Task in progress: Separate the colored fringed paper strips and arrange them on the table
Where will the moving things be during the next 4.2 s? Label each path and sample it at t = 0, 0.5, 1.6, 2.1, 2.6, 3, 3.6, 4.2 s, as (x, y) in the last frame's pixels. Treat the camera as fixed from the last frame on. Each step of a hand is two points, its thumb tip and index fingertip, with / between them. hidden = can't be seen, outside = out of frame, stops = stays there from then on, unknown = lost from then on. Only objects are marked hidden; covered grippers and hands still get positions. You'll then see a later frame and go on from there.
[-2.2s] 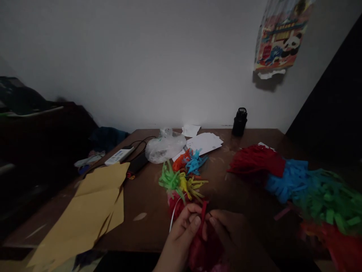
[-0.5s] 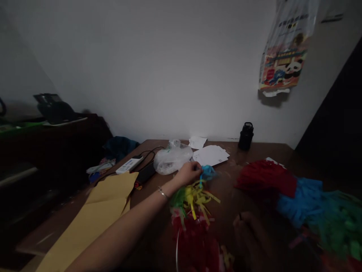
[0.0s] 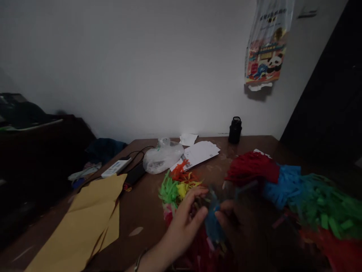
blue fringed paper strip: (213, 223) (203, 236) (207, 246) stops
orange fringed paper strip: (180, 172) (180, 172) (184, 172) (184, 155) (213, 193) (210, 232) (211, 236) (209, 237)
left hand: (210, 208)/(210, 201) (202, 219)/(202, 218) (190, 167)/(191, 168) (179, 158)/(179, 158) (202, 215)/(206, 198) (202, 214)/(205, 207) (205, 221)/(207, 214) (203, 222)/(207, 213)
right hand: (215, 210)/(214, 216) (213, 219)/(204, 227) (245, 207)/(242, 206) unknown

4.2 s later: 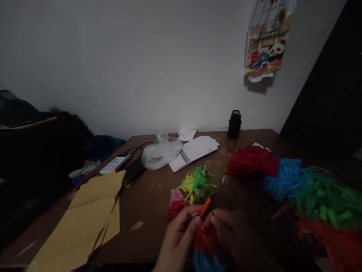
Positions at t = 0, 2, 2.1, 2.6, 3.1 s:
blue fringed paper strip: (207, 262) (112, 201) stops
orange fringed paper strip: (206, 234) (107, 186) stops
red fringed paper strip: hidden (132, 218) (134, 209) stops
white string: hidden (222, 190) (224, 193) (228, 196) (177, 214)
left hand: (201, 218)/(205, 208) (180, 191)/(183, 172) (216, 213)/(217, 178) (202, 214)/(203, 225) (177, 204)/(178, 215)

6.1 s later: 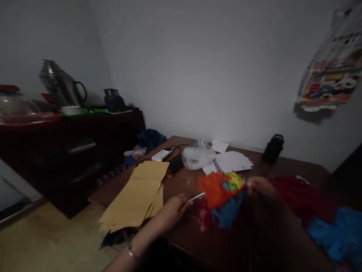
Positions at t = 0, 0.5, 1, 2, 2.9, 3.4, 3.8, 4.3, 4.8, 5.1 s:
blue fringed paper strip: (227, 212) (259, 211) (273, 207) (266, 194) hidden hidden hidden outside outside outside
orange fringed paper strip: (214, 189) (282, 219) (299, 222) (286, 201) hidden hidden hidden hidden hidden hidden
red fringed paper strip: (206, 216) (231, 215) (246, 223) (245, 201) (266, 210) (261, 216) (246, 215) (243, 218) (250, 226) (249, 235)
green fringed paper strip: (228, 185) (213, 185) (225, 185) (222, 170) (231, 197) (227, 194) (233, 264) outside outside outside
yellow fringed paper strip: (236, 181) (213, 195) (218, 201) (215, 181) (224, 232) (252, 264) (277, 246) (269, 249) outside outside
pink fringed paper strip: hidden (222, 220) (239, 231) (234, 197) hidden hidden hidden hidden hidden hidden
white string: (196, 197) (196, 181) (202, 169) (199, 164) (247, 234) (257, 244) (256, 223) (247, 224) (255, 238) (247, 248)
left hand: (196, 202)/(193, 210) (192, 178)/(194, 188) (191, 166)/(189, 172) (195, 161)/(194, 164) unknown
right hand: (248, 182)/(245, 192) (260, 194)/(262, 207) (270, 182)/(271, 192) (268, 171)/(270, 177) (235, 249)/(235, 259) (262, 261)/outside (269, 220)/(268, 236) (259, 223)/(258, 240) (266, 231)/(264, 249) (260, 241)/(264, 262)

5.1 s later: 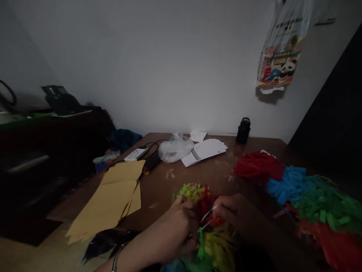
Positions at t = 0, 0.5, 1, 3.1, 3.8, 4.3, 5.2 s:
blue fringed paper strip: (175, 265) (182, 260) (177, 260) (215, 243) hidden hidden hidden
orange fringed paper strip: hidden hidden (180, 206) (195, 227) hidden hidden (180, 217)
red fringed paper strip: (208, 206) (215, 200) (215, 204) (217, 194) (217, 210) (212, 236) hidden
green fringed paper strip: (201, 258) (209, 252) (209, 257) hidden (214, 262) (190, 258) hidden
yellow fringed paper strip: (219, 248) (217, 221) (224, 233) (237, 245) (201, 258) (174, 267) outside
white string: (207, 217) (219, 204) (224, 207) (219, 193) (220, 225) (225, 220) hidden
left hand: (194, 236)/(191, 246) (194, 228)/(194, 232) (202, 229)/(201, 234) outside/(220, 263) (212, 244)/(214, 223) (190, 220)/(187, 229) (214, 243)/(214, 243)
right hand: (214, 208)/(219, 222) (226, 198)/(228, 211) (227, 202)/(227, 216) (220, 177)/(218, 185) (225, 217)/(223, 232) (259, 212)/(257, 221) outside/(189, 242)

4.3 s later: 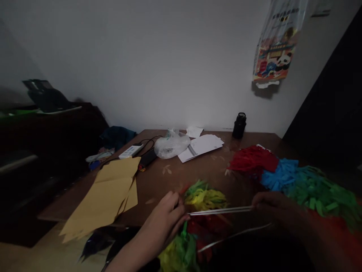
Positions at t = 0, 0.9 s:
yellow fringed paper strip: (171, 258) outside
left hand: (186, 213)/(184, 221) (209, 233)/(209, 233)
right hand: (254, 202)/(251, 211) outside/(186, 233)

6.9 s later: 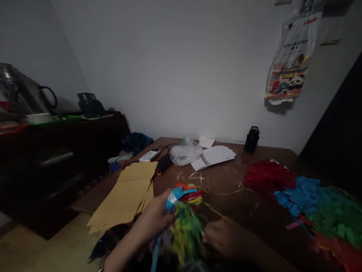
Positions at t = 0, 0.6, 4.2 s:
blue fringed paper strip: (175, 198) (182, 214) hidden
red fringed paper strip: (193, 196) (201, 220) hidden
green fringed paper strip: (189, 224) (195, 241) (233, 185)
yellow fringed paper strip: (181, 240) (188, 255) (240, 190)
white string: (206, 189) (207, 190) (219, 188)
right hand: (202, 232)/(204, 237) (202, 230)/(203, 237) (239, 189)/(241, 178)

